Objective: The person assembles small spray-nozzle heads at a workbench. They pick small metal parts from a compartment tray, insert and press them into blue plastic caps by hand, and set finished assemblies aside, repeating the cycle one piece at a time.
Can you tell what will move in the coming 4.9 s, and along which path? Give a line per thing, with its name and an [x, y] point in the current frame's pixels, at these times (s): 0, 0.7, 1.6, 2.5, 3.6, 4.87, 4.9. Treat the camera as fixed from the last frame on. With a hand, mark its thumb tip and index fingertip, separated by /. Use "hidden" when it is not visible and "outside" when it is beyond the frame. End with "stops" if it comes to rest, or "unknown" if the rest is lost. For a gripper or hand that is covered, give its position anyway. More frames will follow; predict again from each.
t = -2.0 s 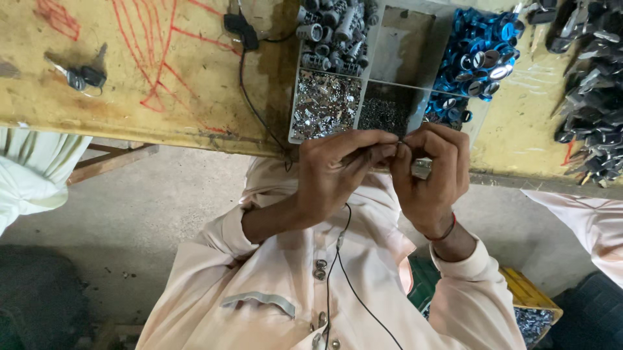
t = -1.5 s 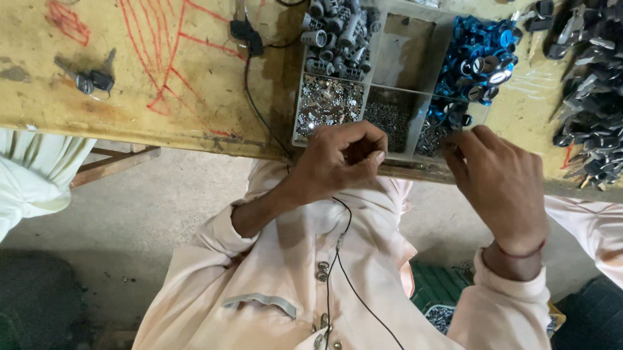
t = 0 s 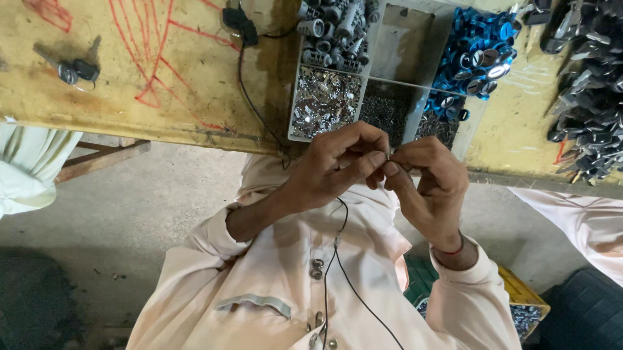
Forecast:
grey lock cylinder: hidden hidden [388, 152] [388, 158] [380, 162] [387, 172] [386, 171]
small metal shutter plate: [389, 154] [376, 162] hidden hidden hidden hidden hidden
left hand: [379, 158]/[383, 152] [371, 168]/[378, 159] [370, 160]/[369, 158] [371, 160]/[361, 159] [374, 161]/[360, 161] [381, 187]/[389, 178] [381, 190]/[394, 178]
right hand: [389, 167]/[396, 162] [381, 169]/[388, 160] [387, 157]/[396, 135] [396, 154]/[395, 138] [389, 168]/[392, 150] [402, 172]/[406, 159] [402, 176]/[405, 156]

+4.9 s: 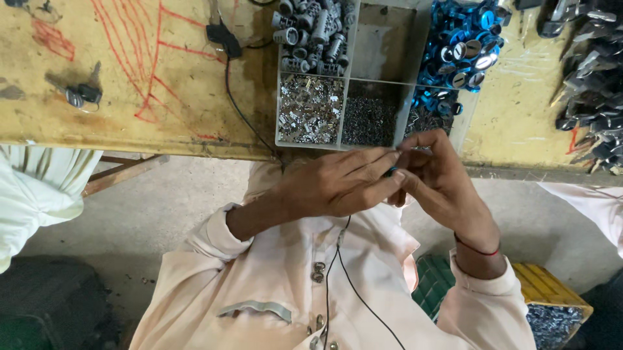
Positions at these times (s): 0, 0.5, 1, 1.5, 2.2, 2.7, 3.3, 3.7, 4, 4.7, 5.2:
grey lock cylinder: [385, 171] [375, 162] [374, 154] [382, 161] hidden hidden hidden hidden hidden [359, 159] hidden
blue lock cap: [391, 172] [385, 164] [386, 156] [394, 165] [392, 174] [392, 178] [396, 189] [400, 179] [395, 166] hidden hidden
pair of black-headed keys on a ring: hidden hidden hidden [576, 89] [467, 181] [445, 177] [426, 191] [416, 189] [424, 169] [403, 163] [396, 172]
left hand: [380, 190]/[391, 178] [382, 174]/[390, 153] [380, 166]/[389, 144] [387, 177]/[396, 154] [386, 184]/[396, 160] [383, 182]/[398, 161] [385, 198]/[396, 179] [390, 191]/[403, 168] [387, 174]/[398, 151] [382, 167]/[390, 149] [373, 158]/[387, 149]
right hand: [403, 175]/[405, 154] [552, 102]/[573, 80] [580, 87]/[585, 79] [565, 104]/[577, 92] [457, 172]/[467, 159] [440, 173]/[448, 155] [424, 187]/[428, 149] [401, 195]/[416, 150] [425, 183]/[426, 150] [431, 173]/[447, 146] [437, 179]/[440, 170]

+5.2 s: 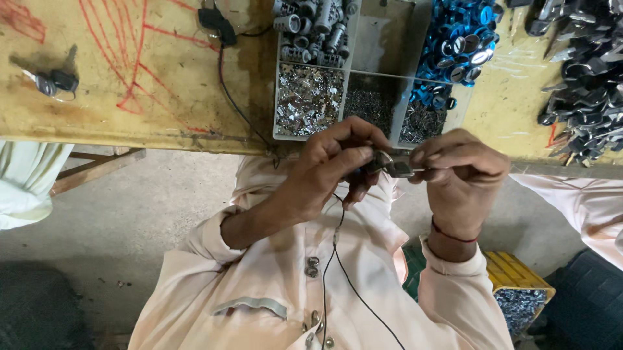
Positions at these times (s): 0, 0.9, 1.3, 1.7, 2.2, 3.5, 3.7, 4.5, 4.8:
grey lock cylinder: hidden hidden [474, 204] [484, 165] [497, 116] stops
pair of black-headed keys on a ring: [391, 165] [377, 188] [511, 192] [476, 127] stops
left hand: [369, 152]/[382, 143] [364, 149]/[360, 167] [348, 139]/[351, 133] [323, 125]/[312, 120] [316, 126]/[309, 119] [370, 139]/[373, 122] [366, 132]/[370, 117] stops
right hand: [431, 172]/[433, 163] [438, 177]/[424, 171] [548, 165]/[531, 157] [470, 110]/[465, 103] [363, 127]/[370, 118] [391, 129]/[386, 128] [390, 128]/[387, 124] [390, 125]/[383, 130] [394, 122]/[384, 126]

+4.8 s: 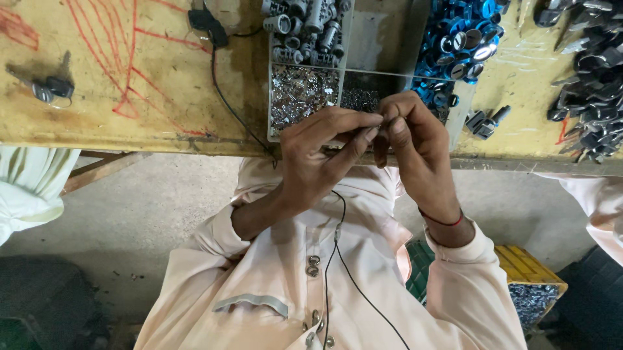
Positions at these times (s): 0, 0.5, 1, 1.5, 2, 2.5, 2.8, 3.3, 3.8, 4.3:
small metal shutter plate: [382, 124] [379, 136] [382, 136] [385, 136] [388, 137] [380, 151] [375, 160] [366, 175] [354, 150] hidden
left hand: [370, 131]/[373, 116] [366, 138]/[372, 120] [375, 142]/[376, 132] [377, 149]/[377, 141] [379, 141]/[382, 132] [370, 152]/[374, 144] [365, 163]/[370, 156] [355, 178]/[364, 172] [349, 153]/[354, 146] [360, 159]/[358, 153]
right hand: [395, 121]/[385, 125] [391, 130]/[392, 127] [428, 128]/[439, 125] [446, 126]/[449, 124] [391, 144]/[404, 136] [385, 153]/[397, 147] [377, 161]/[379, 157] [337, 57]/[346, 30] [373, 157]/[375, 137] [384, 147]/[379, 135]

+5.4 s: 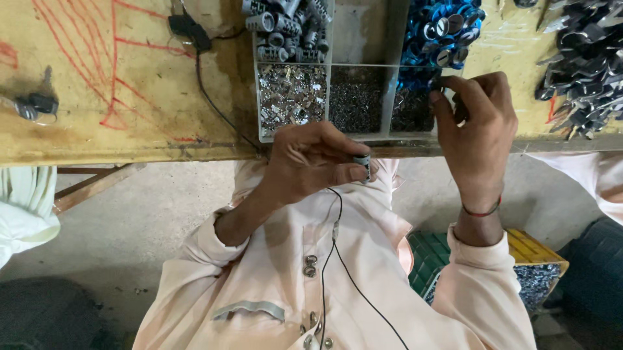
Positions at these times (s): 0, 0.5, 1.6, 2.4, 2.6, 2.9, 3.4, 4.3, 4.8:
pair of black-headed keys on a ring: [470, 109] [470, 109] [470, 109] [470, 109] [470, 109] [470, 109] [470, 109] [463, 112] [482, 176]
grey lock cylinder: [363, 167] [363, 166] [355, 213] [365, 160] [363, 157] [365, 155] hidden hidden hidden
blue lock cap: [437, 87] [370, 166] [369, 134] [371, 150] [372, 154] [371, 155] [369, 168] [367, 156] [391, 160]
left hand: [355, 171]/[355, 153] [361, 174]/[363, 156] [347, 228]/[352, 216] [362, 171]/[352, 169] [360, 170]/[349, 170] [358, 166]/[355, 164] [368, 173]/[375, 148] [364, 154]/[367, 143] [383, 168]/[393, 147]
right hand: [442, 91]/[446, 88] [383, 172]/[386, 156] [369, 140]/[373, 130] [390, 165]/[378, 149] [382, 162]/[372, 147] [381, 161]/[379, 148] [367, 167]/[381, 129] [451, 111]/[462, 105] [462, 159]/[466, 147]

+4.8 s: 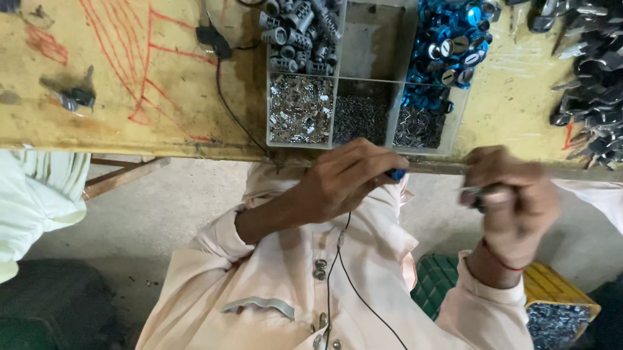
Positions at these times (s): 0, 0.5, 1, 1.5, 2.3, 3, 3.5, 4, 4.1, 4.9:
pair of black-headed keys on a ring: [487, 197] [444, 185] [405, 175] [407, 167] [410, 152] [413, 175] [409, 170] [400, 180] hidden hidden
blue lock cap: [396, 174] [378, 179] hidden hidden [386, 156] [391, 160] [395, 163] hidden hidden hidden
left hand: [388, 182]/[398, 161] [371, 180]/[376, 160] [370, 190]/[380, 165] [383, 197]/[392, 169] [372, 165]/[380, 138] [376, 185]/[399, 151] [396, 179]/[397, 150] [377, 180]/[386, 163] [365, 172]/[381, 166] [316, 134]/[310, 127]
right hand: [467, 178]/[473, 167] [408, 181]/[401, 162] [397, 184]/[376, 159] [399, 179]/[377, 155] [407, 149]/[414, 104] [397, 169]/[373, 200] [372, 177]/[419, 106] [408, 199]/[394, 158] [434, 232]/[399, 218] [368, 128]/[378, 120]

